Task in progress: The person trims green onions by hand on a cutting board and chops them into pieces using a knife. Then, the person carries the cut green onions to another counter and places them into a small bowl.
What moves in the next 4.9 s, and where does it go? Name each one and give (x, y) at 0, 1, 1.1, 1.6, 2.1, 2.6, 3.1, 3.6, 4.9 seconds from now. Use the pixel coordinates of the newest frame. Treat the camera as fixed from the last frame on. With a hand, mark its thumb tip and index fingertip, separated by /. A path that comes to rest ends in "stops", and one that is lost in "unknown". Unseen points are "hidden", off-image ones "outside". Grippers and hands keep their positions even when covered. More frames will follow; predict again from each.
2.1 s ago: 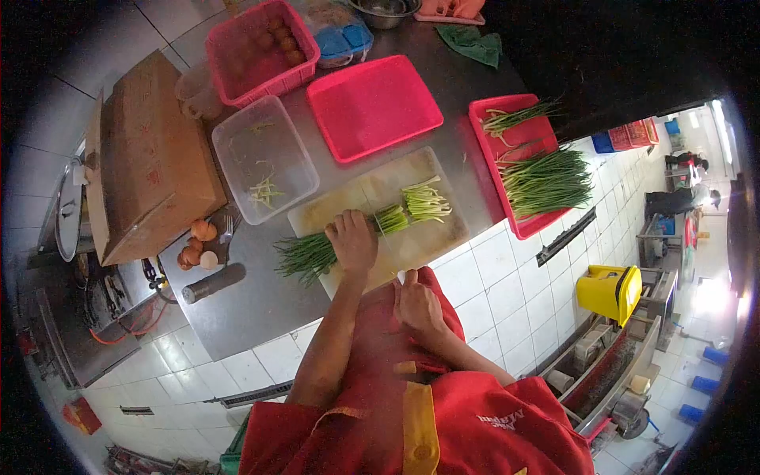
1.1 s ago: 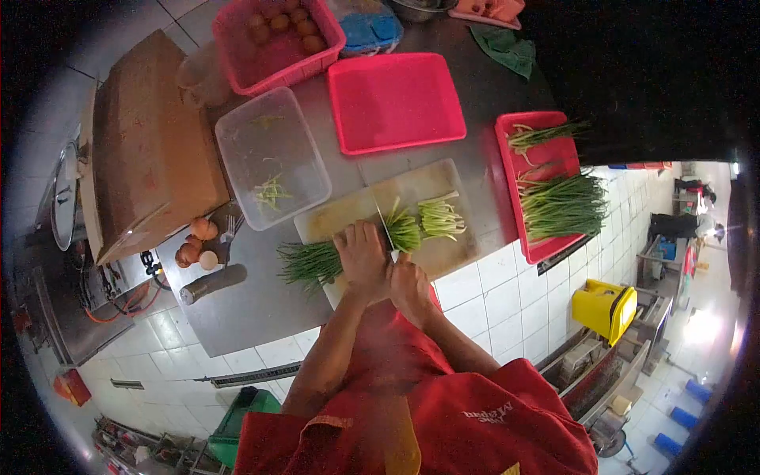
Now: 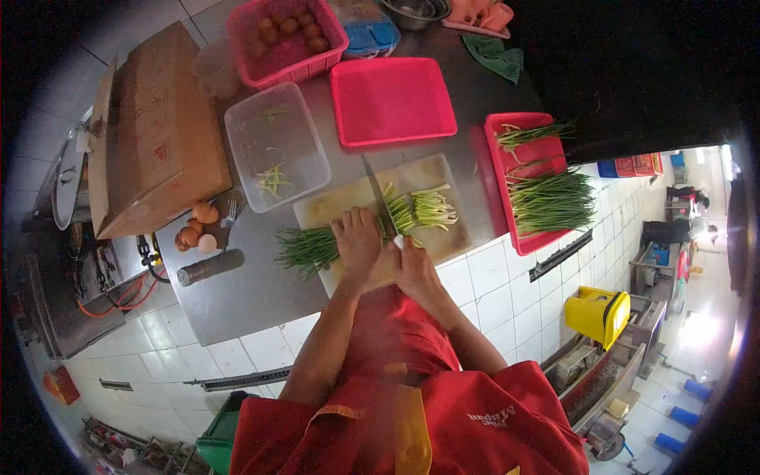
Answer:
white-handled kitchen knife: (382, 204) (478, 196) (480, 198) (478, 207) stops
handful of cut green onion pieces: (399, 214) (399, 214) (399, 214) (399, 214) (393, 214) (393, 224) (392, 227) (390, 228) (401, 235)
right hand: (395, 251)/(402, 247) (480, 232)/(494, 223) (474, 234)/(487, 225) (407, 255)/(415, 235) (404, 245)/(403, 227) (403, 253)/(385, 200) (405, 245)/(390, 203) (397, 236)/(393, 217) (397, 245)/(402, 232)

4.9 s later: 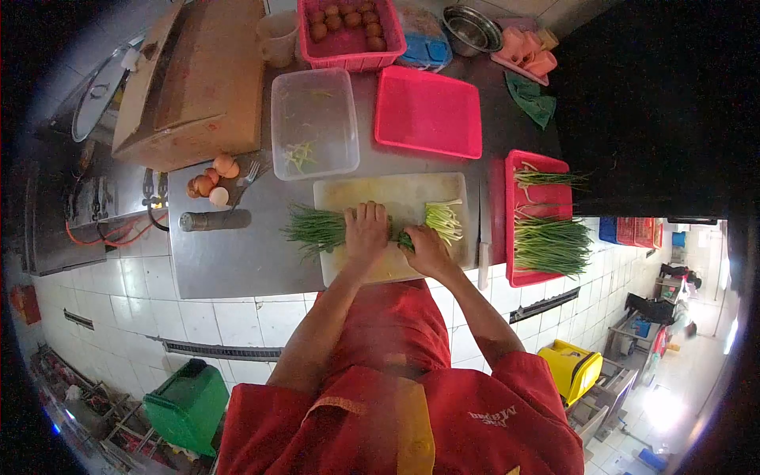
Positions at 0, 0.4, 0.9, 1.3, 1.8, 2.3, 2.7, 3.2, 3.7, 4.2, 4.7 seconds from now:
handful of cut green onion pieces: (406, 240) (406, 239) (406, 241) (409, 239) (454, 248) (439, 285) (360, 357) (247, 419) (181, 406) (113, 405) hidden
left hand: (383, 222)/(378, 209) (382, 220)/(377, 209) (382, 222)/(378, 209) (383, 223)/(377, 210) (392, 220)/(383, 206) (456, 312)/(420, 267) (387, 374)/(334, 339) (269, 423)/(226, 411) (178, 420)/(159, 413) (110, 410)/(102, 407) (80, 391)/(75, 384)
right hand: (402, 247)/(409, 236) (397, 243)/(404, 232) (399, 248)/(404, 232) (400, 243)/(407, 233) (445, 232)/(439, 232) (426, 288)/(411, 277) (357, 367)/(346, 365) (252, 425)/(251, 423) (198, 403)/(194, 401) (123, 406)/(125, 407) (85, 397)/(88, 396)

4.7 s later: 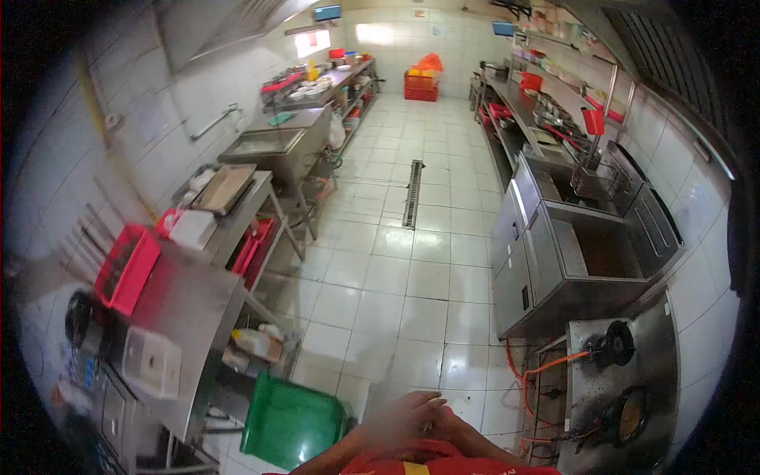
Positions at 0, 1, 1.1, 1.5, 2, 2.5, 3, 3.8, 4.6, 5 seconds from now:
handful of cut green onion pieces: hidden hidden hidden hidden hidden hidden (371, 77) (361, 75) (348, 69) (346, 69)
small white bowl: hidden hidden hidden hidden (306, 82) (306, 82) (306, 82) (300, 94) (334, 72) (331, 73)
few loose green onion scraps: hidden hidden hidden hidden hidden hidden (329, 53) (304, 87) (327, 78) (337, 74)
left hand: (431, 433)/(439, 401) (416, 171)/(420, 161) (413, 151)/(416, 142) (407, 122)/(409, 115) (390, 105)/(390, 99) (382, 82)/(385, 78) (363, 68)/(360, 66) (301, 92)/(298, 95) (337, 72)/(333, 69) (332, 71)/(329, 72)
right hand: (409, 416)/(402, 408) (401, 162)/(396, 167) (402, 155)/(398, 160) (404, 130)/(400, 134) (386, 109)/(383, 113) (382, 89)/(378, 92) (368, 75)/(368, 76) (357, 72)/(357, 73) (345, 67)/(345, 68) (343, 67)/(343, 68)

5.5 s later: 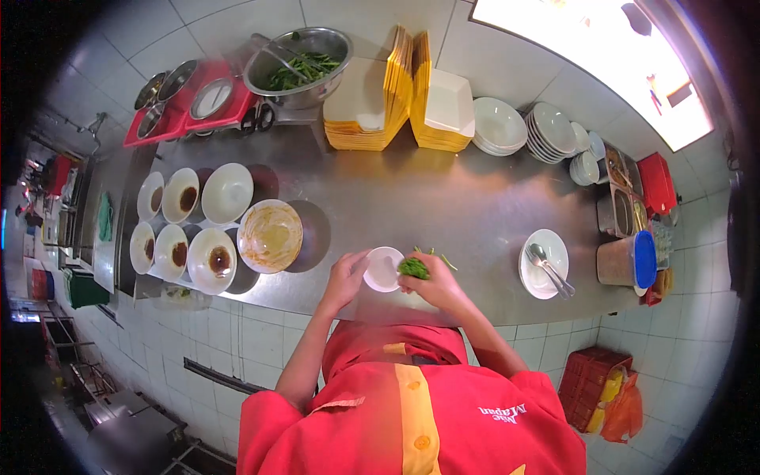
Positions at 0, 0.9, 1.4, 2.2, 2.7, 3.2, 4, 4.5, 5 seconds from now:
handful of cut green onion pieces: (413, 268) (376, 273) (381, 272) (380, 270) (380, 270) (382, 262) stops
few loose green onion scraps: (439, 258) (439, 258) (439, 258) (439, 258) (439, 258) (430, 257) (410, 252) (408, 258) hidden
left hand: (367, 262)/(368, 252) (354, 272)/(359, 251) (367, 280)/(372, 261) (371, 270)/(367, 255) (373, 273)/(371, 254) (368, 271)/(361, 251) (361, 263)/(359, 252) (340, 344)/(337, 331) (276, 397)/(270, 386)
right hand: (403, 278)/(404, 270) (379, 282)/(375, 258) (386, 282)/(383, 271) (391, 273)/(392, 269) (394, 263)/(393, 258) (449, 254)/(447, 250) (417, 251)/(423, 244) (369, 314)/(369, 311) (259, 388)/(262, 382)

